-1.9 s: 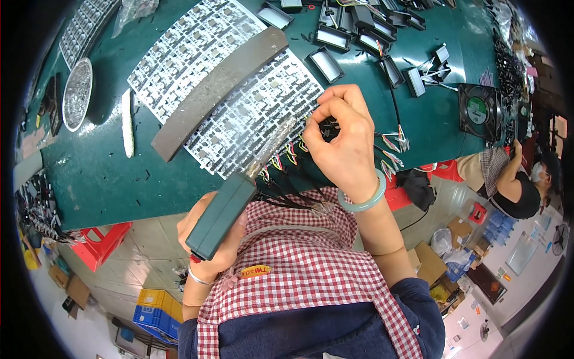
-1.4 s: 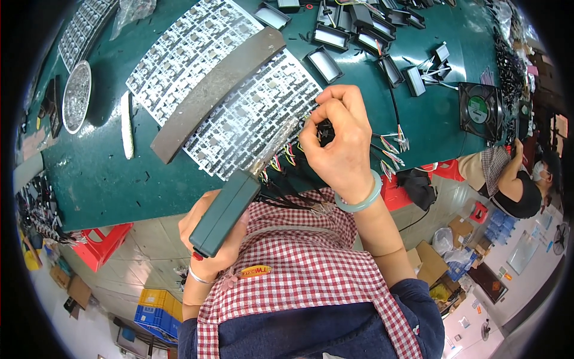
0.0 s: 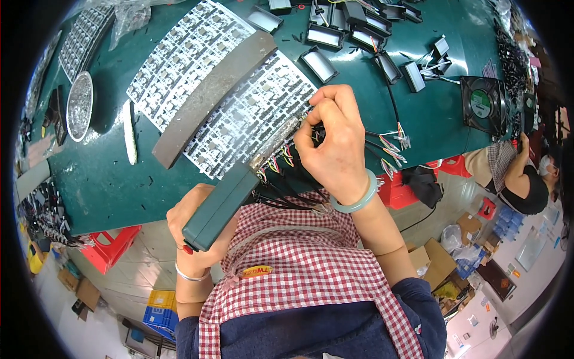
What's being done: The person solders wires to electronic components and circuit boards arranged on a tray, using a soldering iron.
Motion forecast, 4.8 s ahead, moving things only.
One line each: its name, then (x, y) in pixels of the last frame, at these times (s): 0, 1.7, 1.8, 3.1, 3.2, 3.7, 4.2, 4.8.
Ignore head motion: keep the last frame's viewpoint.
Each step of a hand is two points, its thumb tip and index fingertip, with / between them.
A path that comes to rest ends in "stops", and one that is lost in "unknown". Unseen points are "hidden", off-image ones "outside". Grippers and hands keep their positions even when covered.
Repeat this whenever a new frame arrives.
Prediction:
green soldering gun: (233, 188) (195, 197) (194, 197) (221, 202) (222, 204) (225, 209) (229, 211) (230, 211)
black cable with colored wire ends: (320, 131) (349, 140) (349, 140) hidden hidden hidden hidden hidden
black cable with colored wire ends: (391, 94) (395, 76) (395, 76) (321, 138) (316, 139) (313, 141) stops
left hand: (231, 214)/(224, 201) (218, 217)/(193, 189) (217, 217)/(193, 190) (232, 221)/(221, 207) (232, 223)/(221, 209) (233, 225)/(223, 213) (236, 223)/(224, 209) (232, 225)/(222, 213)
right hand: (311, 125)/(314, 119) (359, 87)/(364, 81) (367, 69)/(374, 64) (309, 131)/(315, 127) (306, 132)/(311, 128) stops

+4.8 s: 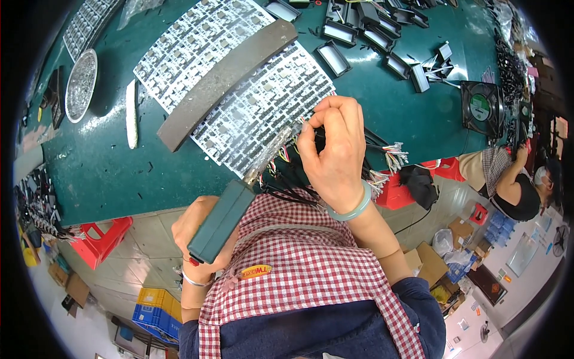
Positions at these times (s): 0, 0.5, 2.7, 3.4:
green soldering gun: (232, 204) (225, 204) (230, 189) (215, 203)

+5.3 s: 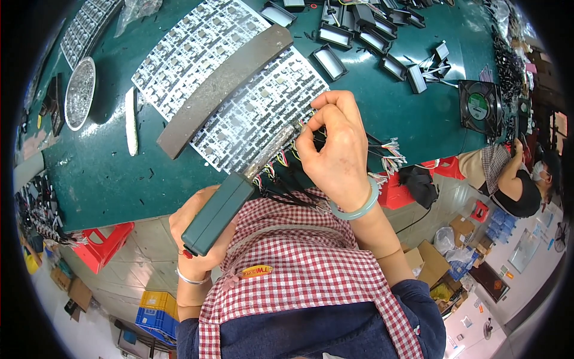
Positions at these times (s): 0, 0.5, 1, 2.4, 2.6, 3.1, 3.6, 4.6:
green soldering gun: (231, 196) (211, 207) (217, 199) (234, 191) (234, 190) (183, 207) (54, 252) (84, 200)
black cable with colored wire ends: (320, 136) (319, 136) (322, 136) (321, 137) (321, 136) (321, 136) (329, 144) (326, 149)
left hand: (230, 219)/(224, 201) (228, 218)/(219, 200) (229, 215)/(219, 199) (231, 218)/(226, 194) (232, 218)/(227, 192) (211, 219)/(188, 191) (81, 220)/(65, 211) (111, 197)/(95, 187)

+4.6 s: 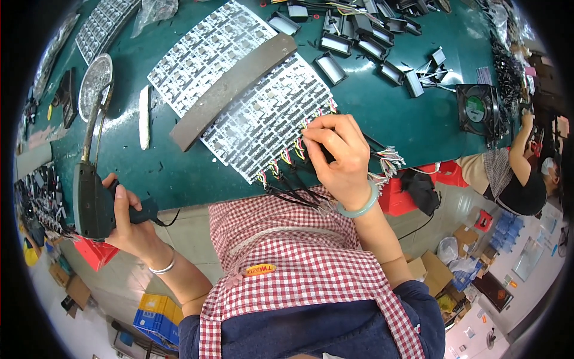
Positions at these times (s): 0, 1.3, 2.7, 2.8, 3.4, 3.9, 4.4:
green soldering gun: (91, 188) (100, 216) (153, 199) (163, 200) (216, 203) (222, 208) (234, 205)
black cable with colored wire ends: (328, 151) (347, 150) hidden hidden hidden hidden hidden
black cable with colored wire ends: hidden outside (345, 145) (342, 145) (327, 144) (321, 144) (320, 146)
left hand: (119, 187)/(103, 177) (125, 210)/(105, 202) (188, 207)/(157, 186) (196, 210)/(165, 188) (235, 219)/(225, 207) (236, 225)/(225, 209) (241, 224)/(233, 211)
right hand: (313, 139)/(313, 133) outside (320, 130)/(326, 127) (319, 131)/(324, 130) (312, 135)/(320, 132) (308, 137)/(317, 136) (309, 137)/(316, 135)

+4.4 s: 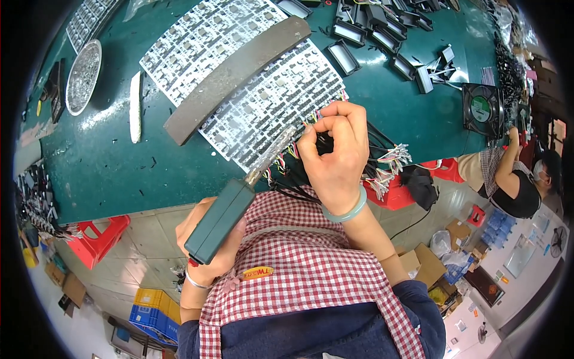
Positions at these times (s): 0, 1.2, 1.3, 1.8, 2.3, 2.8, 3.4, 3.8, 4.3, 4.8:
green soldering gun: (231, 203) (234, 201) (233, 200) (219, 205) (220, 206) (220, 206) (228, 206) (230, 208) (229, 206) (215, 212)
left hand: (239, 223)/(231, 209) (238, 221)/(231, 209) (238, 218)/(230, 207) (232, 223)/(222, 208) (233, 223)/(221, 206) (231, 224)/(222, 207) (234, 223)/(228, 210) (233, 225)/(227, 211) (234, 224)/(227, 206) (229, 226)/(218, 209)

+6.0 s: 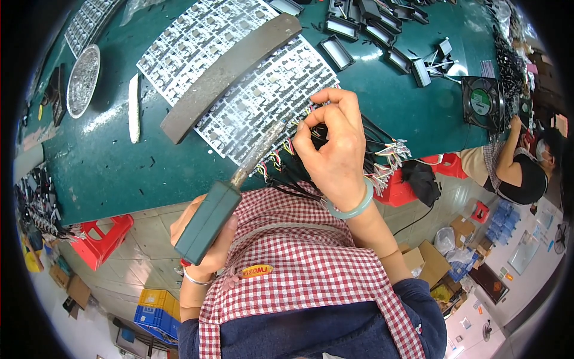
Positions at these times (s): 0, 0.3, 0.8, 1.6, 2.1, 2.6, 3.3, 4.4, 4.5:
green soldering gun: (218, 206) (216, 205) (216, 205) (227, 201) (229, 201) (230, 200) (180, 201) (226, 209) (226, 209)
left hand: (230, 220)/(219, 204) (230, 220)/(219, 204) (228, 220)/(217, 202) (233, 220)/(225, 205) (231, 222)/(225, 207) (231, 221)/(225, 202) (217, 234)/(196, 196) (229, 226)/(225, 213) (229, 225)/(225, 211)

